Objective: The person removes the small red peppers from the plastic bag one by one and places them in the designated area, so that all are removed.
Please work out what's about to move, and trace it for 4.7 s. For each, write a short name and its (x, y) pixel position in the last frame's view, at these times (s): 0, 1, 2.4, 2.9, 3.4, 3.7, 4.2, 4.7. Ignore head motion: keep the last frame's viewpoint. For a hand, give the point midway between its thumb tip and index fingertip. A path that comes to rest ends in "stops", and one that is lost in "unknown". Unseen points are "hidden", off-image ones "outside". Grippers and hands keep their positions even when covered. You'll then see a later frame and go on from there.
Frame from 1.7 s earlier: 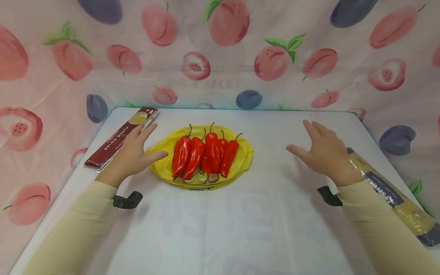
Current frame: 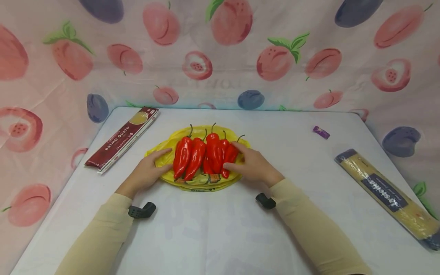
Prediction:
red pepper: (230, 157) (230, 150) (275, 152) (297, 155) (309, 158) (311, 158) stops
right hand: (228, 153) (229, 150) (275, 153) (296, 155) (309, 156) (312, 157) stops

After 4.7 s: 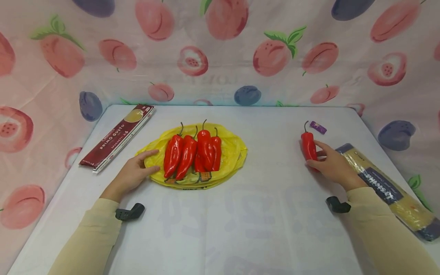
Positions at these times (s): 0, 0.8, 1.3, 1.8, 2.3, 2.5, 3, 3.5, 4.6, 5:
right hand: (310, 151) (309, 149) (305, 146) (308, 144) (287, 137) (277, 137) (249, 140) (226, 145) (205, 150) (203, 150)

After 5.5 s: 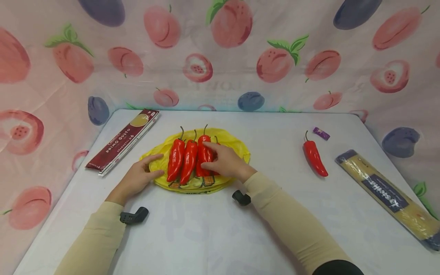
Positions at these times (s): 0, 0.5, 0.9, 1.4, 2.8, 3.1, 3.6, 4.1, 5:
red pepper: (206, 154) (206, 153) (212, 151) (225, 148) (280, 154) (288, 156) (295, 158) stops
right hand: (203, 154) (204, 154) (210, 151) (225, 148) (279, 154) (287, 155) (295, 157) (295, 158) (298, 155)

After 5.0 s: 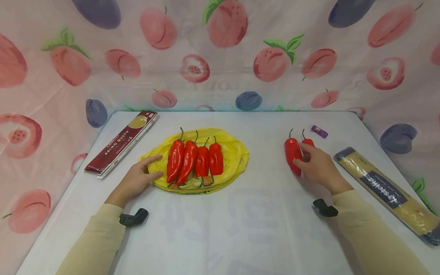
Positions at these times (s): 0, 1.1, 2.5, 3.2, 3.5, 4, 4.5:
right hand: (296, 154) (242, 153) (193, 162) (188, 158) stops

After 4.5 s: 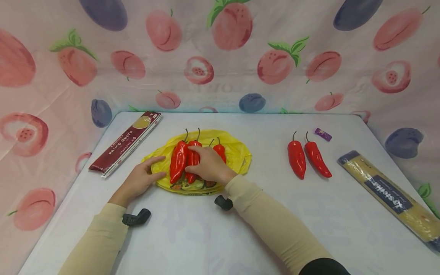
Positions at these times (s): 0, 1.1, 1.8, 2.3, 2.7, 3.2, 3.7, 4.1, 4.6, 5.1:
red pepper: (192, 160) (208, 155) (234, 151) (254, 153) (266, 156) (276, 158) stops
right hand: (188, 158) (205, 153) (231, 149) (252, 150) (264, 153) (273, 156) (278, 157) (279, 156) (279, 152) (261, 150)

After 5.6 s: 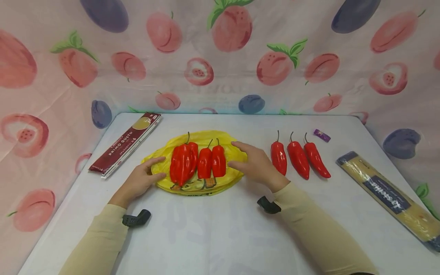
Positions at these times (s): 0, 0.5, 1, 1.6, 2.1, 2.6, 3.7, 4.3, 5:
red pepper: (184, 164) (184, 164) (184, 164) (184, 164) (183, 164) (182, 164) (180, 164) (187, 156) (213, 145)
right hand: (231, 154) (202, 160) (188, 163) (183, 163) (181, 162) (179, 164) (176, 164) (183, 156) (208, 145)

